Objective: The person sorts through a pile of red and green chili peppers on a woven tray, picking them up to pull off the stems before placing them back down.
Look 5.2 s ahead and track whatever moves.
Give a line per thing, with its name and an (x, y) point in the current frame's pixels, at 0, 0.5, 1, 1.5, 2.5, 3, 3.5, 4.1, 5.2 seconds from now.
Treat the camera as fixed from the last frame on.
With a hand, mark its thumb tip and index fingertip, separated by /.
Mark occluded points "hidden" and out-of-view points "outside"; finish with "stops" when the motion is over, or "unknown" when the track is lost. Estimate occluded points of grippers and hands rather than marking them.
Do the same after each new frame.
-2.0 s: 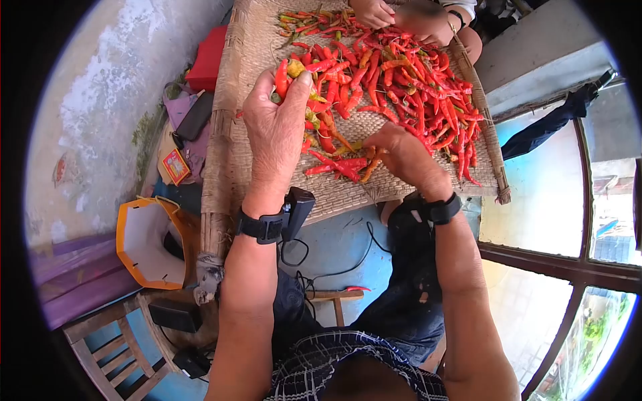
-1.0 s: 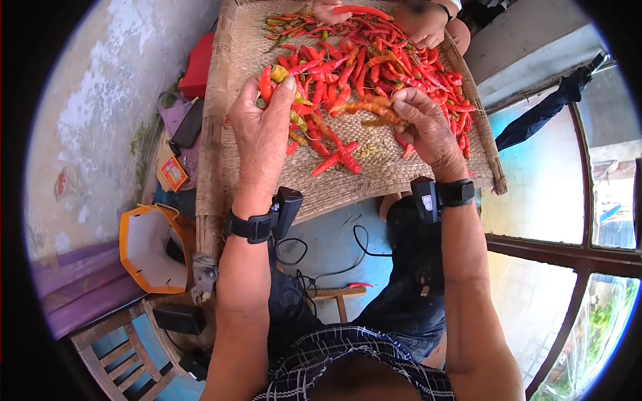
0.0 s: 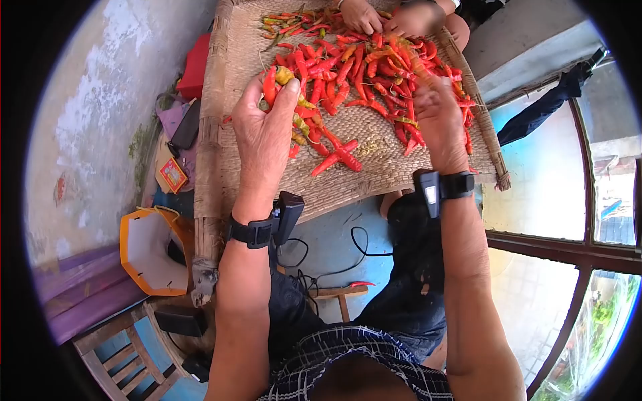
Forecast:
bunch of red and yellow-green chili peppers: (284, 86) (280, 88) (273, 86) (249, 81) (243, 81) (249, 80) (247, 83) (247, 84) (282, 84)
pair of red chili peppers: (339, 155) (331, 150) (440, 78) hidden hidden hidden hidden hidden hidden
slender orange chili pepper: hidden (322, 134) (322, 134) (322, 134) (406, 83) hidden hidden hidden hidden
left hand: (293, 80)/(293, 79) (290, 80)/(291, 79) (285, 74)/(285, 80) (258, 70)/(258, 75) (251, 72)/(253, 75) (257, 68)/(259, 73) (254, 72)/(257, 81) (252, 75)/(256, 76) (291, 82)/(287, 83)
right hand: (437, 78)/(429, 78) (346, 153)/(345, 136) (449, 83)/(443, 86) (406, 78)/(397, 77) (423, 74)/(417, 63) (407, 81)/(401, 68) (320, 111)/(325, 93) (315, 121)/(316, 99) (347, 183)/(335, 163)

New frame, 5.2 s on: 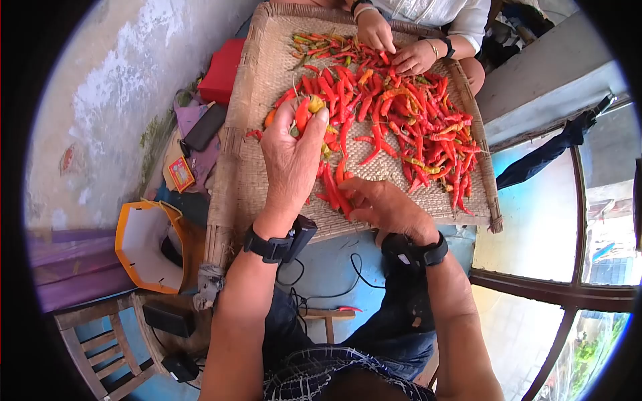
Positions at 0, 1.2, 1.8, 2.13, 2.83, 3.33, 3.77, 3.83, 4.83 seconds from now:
bunch of red and yellow-green chili peppers: (313, 112) (300, 111) (313, 114) (311, 113) (317, 117) (316, 116) (307, 112) stops
curved red chili pepper: (372, 151) (359, 158) (414, 130) hidden hidden hidden hidden hidden hidden
plump red chili pepper: hidden hidden (377, 155) (367, 148) (375, 161) (462, 131) (462, 131) (462, 131) hidden
tapered red chili pepper: hidden hidden hidden hidden (355, 143) (355, 143) (357, 150) (375, 143) hidden
small olive-green chili pepper: hidden hidden hidden hidden (343, 167) (343, 167) (343, 167) (343, 167) (421, 118)
left hand: (323, 112)/(318, 112) (311, 108)/(307, 104) (325, 112)/(322, 108) (323, 112)/(320, 108) (330, 113)/(325, 108) (329, 111)/(325, 107) (319, 109)/(316, 106) stops
right hand: (355, 213)/(346, 192) (374, 155)/(373, 151) (415, 132)/(420, 129) (369, 156)/(376, 152) (385, 151)/(386, 147) (427, 132)/(422, 134) (370, 155)/(373, 155) (381, 146)/(381, 146) (423, 130)/(418, 131)

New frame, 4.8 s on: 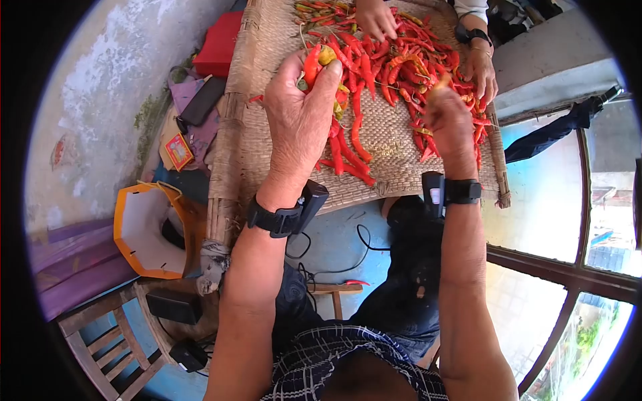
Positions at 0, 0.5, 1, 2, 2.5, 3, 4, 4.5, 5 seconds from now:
bunch of red and yellow-green chili peppers: (323, 66) (331, 71) (335, 67) (279, 55) (260, 54) (279, 55) (309, 59) (315, 63) (317, 64)
long orange-red chili pepper: (357, 138) (359, 142) (460, 101) hidden hidden hidden hidden hidden hidden
yellow-orange chili pepper: hidden hidden hidden (340, 107) (324, 118) (353, 104) (471, 96) hidden hidden
mottled yellow and red chili peppers: hidden hidden hidden hidden hidden hidden (362, 143) (346, 135) (373, 96)
left hand: (338, 65)/(332, 62) (346, 68)/(342, 63) (347, 69)/(339, 66) (293, 46)/(293, 51) (269, 43)/(272, 48) (290, 44)/(292, 53) (322, 53)/(320, 66) (325, 57)/(321, 59) (328, 57)/(326, 57)
right hand: (439, 97)/(433, 98) (363, 149)/(369, 146) (442, 99)/(447, 97) (339, 129)/(346, 113) (329, 134)/(329, 125) (368, 113)/(367, 108) (473, 102)/(462, 98) (349, 150)/(353, 136) (378, 113)/(381, 97)

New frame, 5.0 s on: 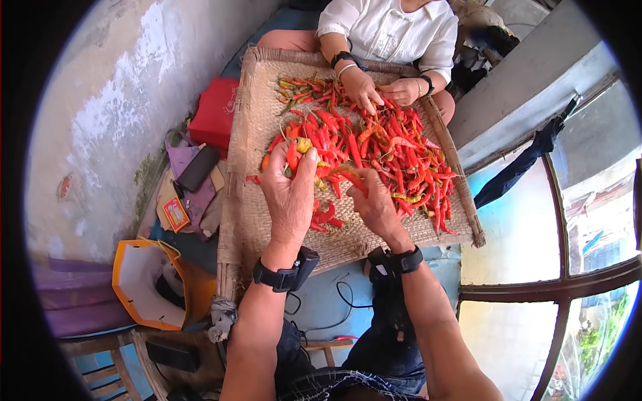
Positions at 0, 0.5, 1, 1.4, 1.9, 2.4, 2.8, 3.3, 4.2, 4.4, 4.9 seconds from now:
bunch of red and yellow-green chili peppers: (302, 154) (310, 157) (288, 149) (282, 148) (288, 150) (294, 152) (300, 154) (297, 156) (337, 193) (337, 190) (335, 184)
mottled yellow and red chili peppers: (346, 175) (443, 167) hidden hidden hidden hidden hidden hidden hidden hidden hidden
short red chili pepper: hidden hidden (325, 213) (325, 213) (324, 215) (343, 204) hidden hidden hidden hidden hidden
long red chili pepper: hidden hidden hidden hidden hidden (332, 224) (332, 224) (351, 212) hidden hidden hidden
yellow-green chili pepper: hidden hidden hidden hidden hidden hidden hidden (310, 154) (376, 172) (433, 157) (449, 168)
wrinkled green chili pepper: hidden hidden hidden hidden hidden hidden hidden hidden (345, 212) (344, 208) (346, 199)
left hand: (310, 149)/(309, 147) (317, 153)/(314, 151) (298, 142)/(297, 148) (291, 140)/(291, 149) (298, 143)/(297, 151) (303, 145)/(303, 147) (310, 149)/(307, 149) (308, 149)/(304, 146) (350, 179)/(345, 171) (347, 174)/(343, 169) (345, 175)/(341, 167)
right hand: (352, 187)/(354, 172) (410, 177)/(396, 176) (390, 181)/(395, 164) (362, 187)/(360, 183) (334, 213)/(330, 200) (353, 212)/(351, 211) (376, 192)/(372, 190) (365, 220)/(367, 218) (371, 185)/(367, 191) (422, 163)/(412, 165) (349, 204)/(349, 201)

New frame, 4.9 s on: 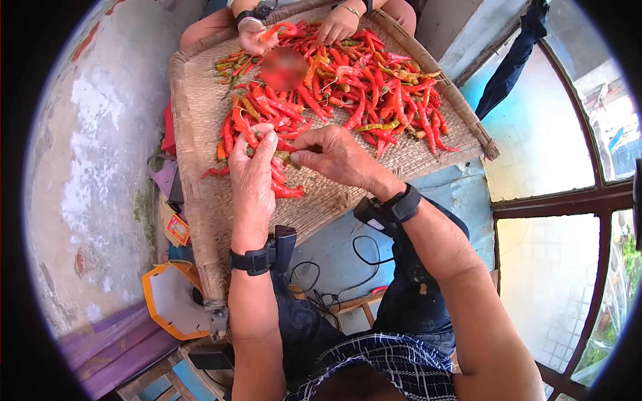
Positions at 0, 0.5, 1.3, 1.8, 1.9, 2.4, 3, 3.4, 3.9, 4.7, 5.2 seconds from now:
bunch of red and yellow-green chili peppers: (269, 147) (261, 154) (264, 151) (265, 148) (260, 149) (270, 152) (281, 175) (282, 176) (282, 177) hidden hidden
wrinkled green chili pepper: (288, 157) (282, 157) (283, 155) (284, 148) (311, 118) hidden hidden hidden hidden hidden hidden
pointed red chili pepper: hidden hidden hidden hidden hidden hidden (286, 196) (286, 196) (286, 196) (287, 195) (286, 156)
left hand: (274, 133)/(271, 126) (258, 133)/(257, 126) (266, 139)/(259, 126) (266, 134)/(265, 125) (253, 130)/(257, 124) (265, 129)/(271, 121) (265, 129)/(264, 115) (266, 124)/(262, 111) (249, 126)/(255, 118) (270, 182)/(272, 174) (289, 156)/(284, 156)
right hand: (296, 161)/(298, 156) (354, 89)/(345, 90) (365, 86)/(355, 94) (294, 164)/(302, 163) (315, 131)/(317, 135) (283, 167)/(286, 161) (335, 106)/(342, 102) (285, 171)/(291, 176) (362, 83)/(353, 89) (369, 74)/(363, 72) (307, 157)/(304, 145)

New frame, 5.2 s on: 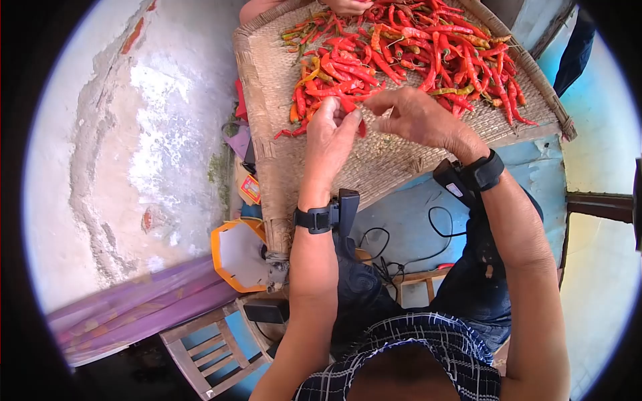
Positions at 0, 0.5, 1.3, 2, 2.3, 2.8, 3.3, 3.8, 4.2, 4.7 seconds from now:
pointed red chili pepper: (353, 113) (429, 31) hidden hidden hidden hidden hidden hidden hidden hidden
stubby red chili pepper: hidden hidden hidden hidden hidden (359, 89) (451, 36) hidden hidden hidden
curved yellow chili pepper: hidden hidden hidden hidden hidden hidden (363, 91) (384, 69) hidden hidden
left hand: (359, 116)/(354, 116) (332, 91)/(325, 88) (352, 91)/(334, 73) (360, 98)/(352, 88) (367, 111)/(356, 92) (356, 91)/(353, 81) (353, 93)/(357, 86) (368, 96)/(367, 89) (391, 134)/(389, 117) (383, 143)/(377, 131)
right hand: (377, 116)/(374, 104) (425, 24)/(416, 25) (426, 46)/(419, 44) (413, 63)/(408, 68) (393, 78)/(389, 76) (375, 97)/(374, 85) (442, 40)/(444, 20) (419, 72)/(421, 67) (402, 108)/(403, 100) (424, 52)/(421, 53)

